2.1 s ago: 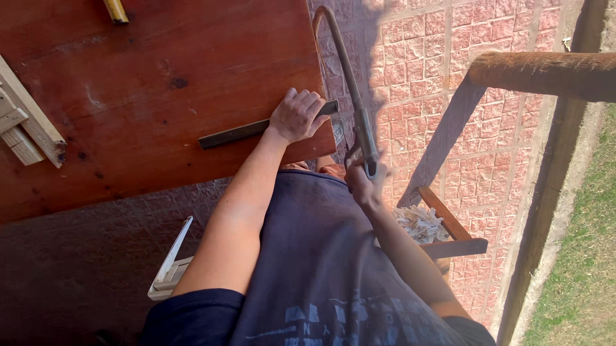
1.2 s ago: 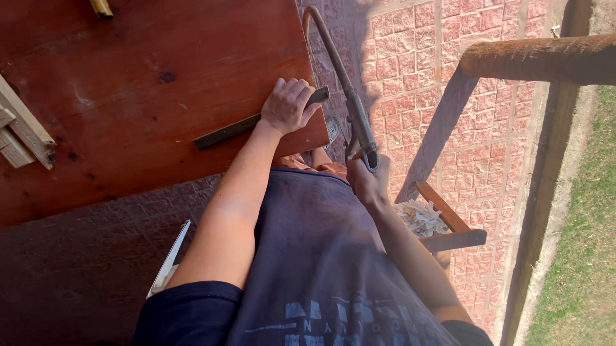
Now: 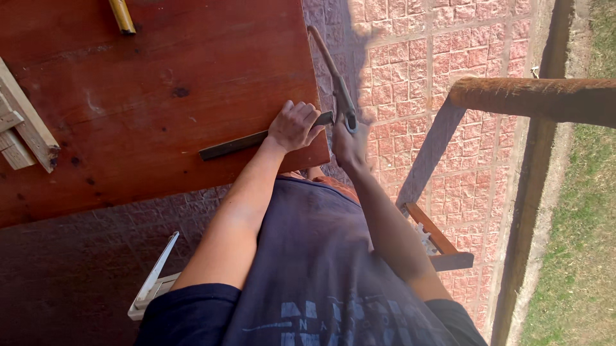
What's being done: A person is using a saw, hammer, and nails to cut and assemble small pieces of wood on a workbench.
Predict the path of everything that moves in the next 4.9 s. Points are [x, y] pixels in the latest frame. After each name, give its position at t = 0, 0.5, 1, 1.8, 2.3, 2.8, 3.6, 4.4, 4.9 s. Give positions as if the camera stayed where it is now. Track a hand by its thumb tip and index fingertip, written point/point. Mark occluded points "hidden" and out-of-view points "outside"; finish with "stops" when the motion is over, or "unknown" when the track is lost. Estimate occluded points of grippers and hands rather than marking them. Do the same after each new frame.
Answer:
hacksaw: [335, 79] [333, 82] [337, 82] [349, 102] [345, 95] [341, 87] [345, 107] [339, 88] [343, 102]
right hand: [342, 127]/[338, 141] [336, 144]/[336, 153] [342, 143]/[342, 153] [349, 167]/[351, 176] [344, 165]/[343, 170] [339, 155]/[337, 165] [346, 175]/[344, 185] [343, 159]/[340, 166] [344, 170]/[342, 176]

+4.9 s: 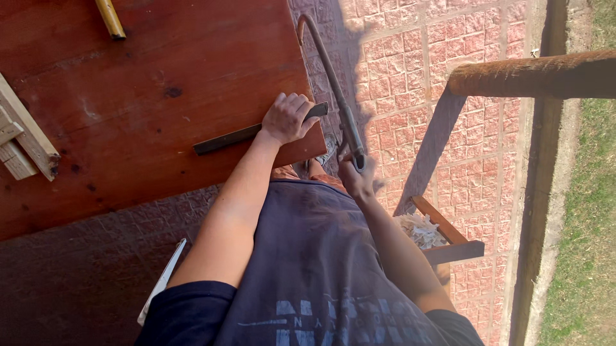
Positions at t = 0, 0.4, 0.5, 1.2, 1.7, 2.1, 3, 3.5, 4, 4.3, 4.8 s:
hacksaw: [335, 90] [334, 109] [347, 100] [296, 45] outside outside outside stops
dark flat metal bar: [259, 130] [255, 142] [259, 131] [255, 130] [253, 128] [253, 129] [262, 131] stops
left hand: [318, 115]/[312, 102] [315, 119]/[307, 107] [318, 122]/[312, 110] [310, 129]/[299, 105] [237, 148]/[230, 145] [231, 139]/[226, 128] [187, 191]/[173, 183] [91, 238]/[79, 235] [12, 276]/[7, 273] outside outside
right hand: [341, 161]/[339, 167] [335, 156]/[334, 162] [347, 165]/[346, 170] [330, 141]/[342, 146] [239, 66]/[253, 51] [206, 37]/[224, 23] [211, 176]/[208, 173] [103, 212]/[99, 211] [28, 218]/[27, 213] outside outside

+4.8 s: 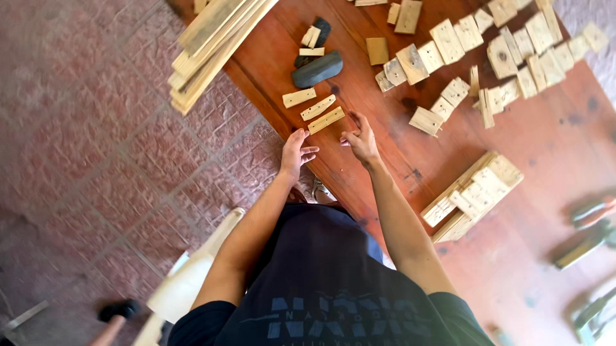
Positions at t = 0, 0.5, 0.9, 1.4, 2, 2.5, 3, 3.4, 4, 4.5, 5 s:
narrow wooden slat with holes: [325, 120] [386, 146] [425, 204] [446, 215] [447, 211] [445, 209] [442, 205] [439, 202] [436, 200] [458, 211] [455, 209]
left hand: [306, 133]/[305, 131] [355, 140]/[363, 128] [411, 195]/[423, 184] [439, 211]/[447, 200] [442, 206]/[450, 194] [441, 208]/[450, 194] [444, 207]/[453, 193] [444, 202]/[452, 191] [443, 203]/[450, 190] [493, 237]/[500, 226] [564, 274]/[571, 269]
right hand: [346, 134]/[351, 114] [391, 177]/[409, 165] [428, 226]/[446, 223] [464, 236]/[475, 230] [464, 231]/[476, 228] [464, 230]/[469, 229] [458, 226]/[476, 221] [456, 228]/[478, 221] [459, 225]/[470, 220] [477, 249]/[482, 244] [562, 291]/[562, 285]

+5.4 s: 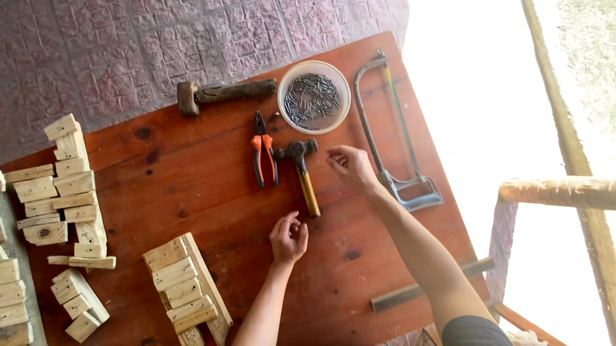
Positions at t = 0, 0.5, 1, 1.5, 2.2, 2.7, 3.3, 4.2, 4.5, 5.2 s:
small metal nail: hidden hidden [314, 101] [311, 109] [329, 115] [280, 266] outside [193, 329] stops
left hand: [304, 222]/[298, 213] [303, 225]/[300, 217] [303, 226]/[300, 218] [302, 226]/[301, 219] [301, 226]/[299, 222] [277, 271]/[279, 265] outside [206, 344]/[190, 337] [206, 343]/[190, 336] outside/[185, 338]
right hand: [330, 159]/[328, 151] [323, 109]/[316, 97] [317, 101]/[313, 95] [318, 105]/[313, 97] [327, 111]/[329, 108] [284, 255]/[284, 247] outside [195, 324]/[193, 327] stops

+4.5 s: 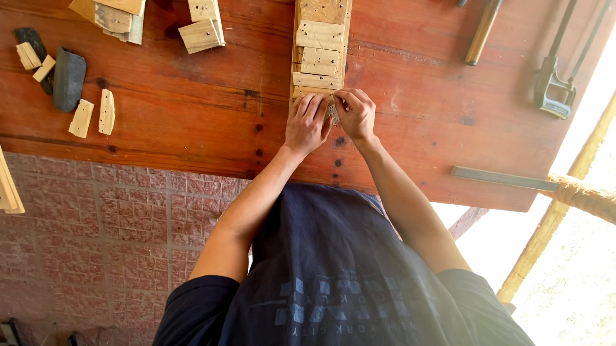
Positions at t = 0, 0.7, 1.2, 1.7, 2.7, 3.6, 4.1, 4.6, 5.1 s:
yellow-handled hammer: [485, 25] [485, 25] [485, 25] [491, 11] [395, 130] [364, 109] [366, 105] [365, 107] [359, 111]
left hand: [331, 117]/[328, 100] [327, 114]/[327, 97] [373, 123]/[376, 110] [433, 105]/[433, 89] [331, 113]/[331, 109] [335, 96]/[336, 97] stops
right hand: [336, 95]/[334, 95] [327, 95]/[327, 96] [387, 106]/[389, 100] [479, 64]/[487, 61] [389, 151]/[393, 154] [356, 141]/[361, 141] [361, 138]/[363, 139] [359, 140]/[361, 139] [352, 143]/[354, 143]

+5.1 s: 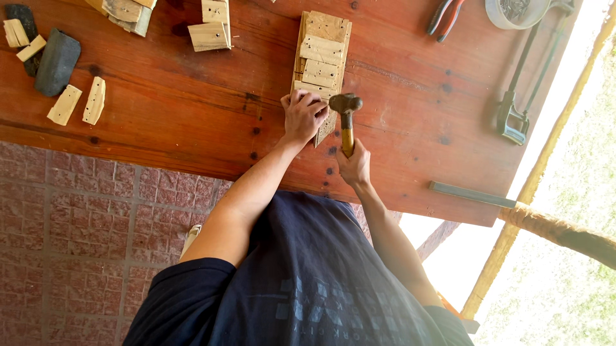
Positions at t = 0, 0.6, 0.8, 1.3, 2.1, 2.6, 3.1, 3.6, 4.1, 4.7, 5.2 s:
yellow-handled hammer: [346, 123] [365, 116] [347, 123] [347, 122] [371, 107] [353, 135] [391, 140] [441, 96] [437, 99] stops
left hand: [325, 105]/[326, 108] [319, 115]/[317, 103] [316, 113]/[317, 101] [313, 113]/[317, 103] [310, 114]/[318, 103] [324, 111]/[319, 101] [340, 103]/[332, 99] [402, 124]/[402, 117] [430, 95]/[427, 89] [430, 89]/[425, 84] [429, 89]/[426, 85]
right hand: [341, 151]/[343, 151] [354, 145]/[354, 144] [340, 154]/[340, 152] [346, 149]/[349, 145] [361, 140]/[365, 138] [348, 162]/[351, 160] [384, 162]/[385, 160] [428, 115]/[444, 110] [475, 82]/[476, 82] outside [502, 6]/[505, 2]

